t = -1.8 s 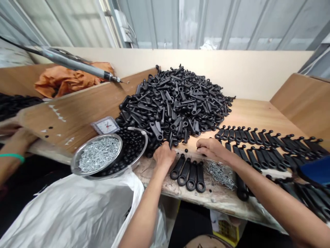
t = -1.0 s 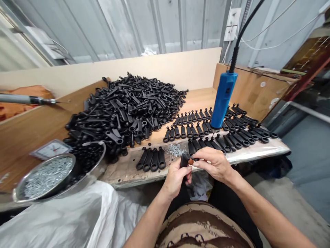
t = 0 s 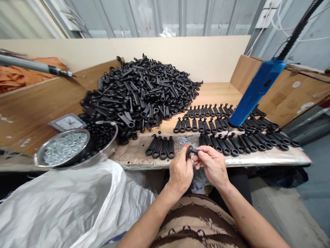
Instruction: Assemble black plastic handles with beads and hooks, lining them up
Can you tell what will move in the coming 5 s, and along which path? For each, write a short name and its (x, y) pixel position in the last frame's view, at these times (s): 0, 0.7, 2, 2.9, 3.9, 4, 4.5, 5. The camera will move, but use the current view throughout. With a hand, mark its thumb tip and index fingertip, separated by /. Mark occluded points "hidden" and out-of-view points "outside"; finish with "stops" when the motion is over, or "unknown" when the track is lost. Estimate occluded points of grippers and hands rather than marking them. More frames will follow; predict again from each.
black plastic handle: (189, 152) (160, 132) hidden (177, 127) stops
black plastic handle: hidden hidden (160, 122) (185, 184) (201, 163) (201, 162) (198, 160) (167, 121)
small black bead: (197, 152) (167, 128) hidden (179, 119) stops
small black bead: (159, 132) hidden hidden hidden (220, 163) (218, 163) (209, 160) (166, 112)
left hand: (187, 158)/(189, 146) (158, 137)/(160, 129) (136, 147)/(137, 146) (180, 188)/(187, 165) (205, 165)/(210, 161) (204, 164)/(208, 159) (197, 162)/(199, 154) (166, 122)/(161, 114)
right hand: (200, 153)/(197, 151) (158, 130)/(159, 131) (161, 124)/(158, 125) (197, 191)/(185, 188) (221, 165)/(217, 160) (220, 164)/(216, 160) (211, 162)/(209, 159) (167, 115)/(166, 115)

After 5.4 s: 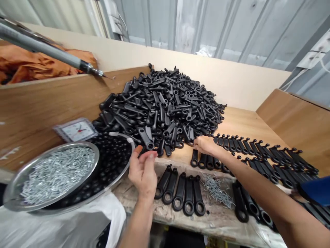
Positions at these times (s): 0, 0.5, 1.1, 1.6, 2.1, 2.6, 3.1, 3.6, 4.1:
black plastic handle: hidden (185, 138) (177, 174) (146, 180) (144, 180) (161, 188) (247, 232) (246, 236) (195, 158)
small black bead: hidden hidden hidden hidden hidden (218, 205) outside outside hidden
left hand: (152, 154)/(142, 147) (147, 158)/(139, 151) (180, 177)/(177, 162) (145, 183)/(147, 183) (144, 182)/(146, 181) (172, 196)/(169, 190) outside outside/(260, 239) (202, 172)/(204, 165)
right hand: (195, 147)/(196, 148) (187, 138)/(186, 136) (186, 176)/(175, 166) (132, 159)/(131, 159) (118, 155)/(120, 155) (221, 211)/(211, 197) outside outside (212, 163)/(210, 170)

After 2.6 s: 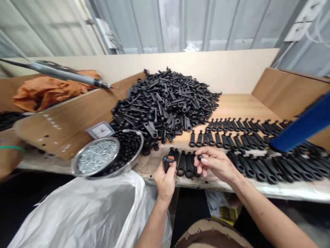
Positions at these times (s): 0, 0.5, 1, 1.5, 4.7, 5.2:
black plastic handle: (167, 163) (227, 180) (227, 182) (188, 137) (186, 142) (186, 142)
small black bead: (200, 157) (252, 185) (250, 189) hidden (187, 133) (187, 133)
left hand: (174, 163)/(172, 161) (237, 187)/(242, 188) (237, 192)/(237, 181) (193, 144)/(195, 140) (298, 236)/(297, 230) (289, 234)/(290, 223)
right hand: (202, 160)/(196, 155) (262, 192)/(252, 180) (256, 198)/(251, 189) (196, 134)/(196, 140) unknown

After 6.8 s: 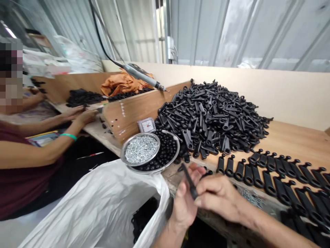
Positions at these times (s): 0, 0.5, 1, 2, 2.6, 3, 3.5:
black plastic handle: (190, 182) (147, 214) (162, 237) outside outside outside (192, 164)
small black bead: hidden hidden hidden outside outside (245, 214) (198, 160)
left hand: (184, 181)/(194, 168) (156, 203)/(161, 195) (171, 240)/(177, 219) outside outside outside/(273, 246) (194, 172)/(190, 163)
right hand: (198, 198)/(204, 204) (175, 150)/(175, 153) (170, 151)/(168, 151) outside outside outside (255, 198)/(248, 191)

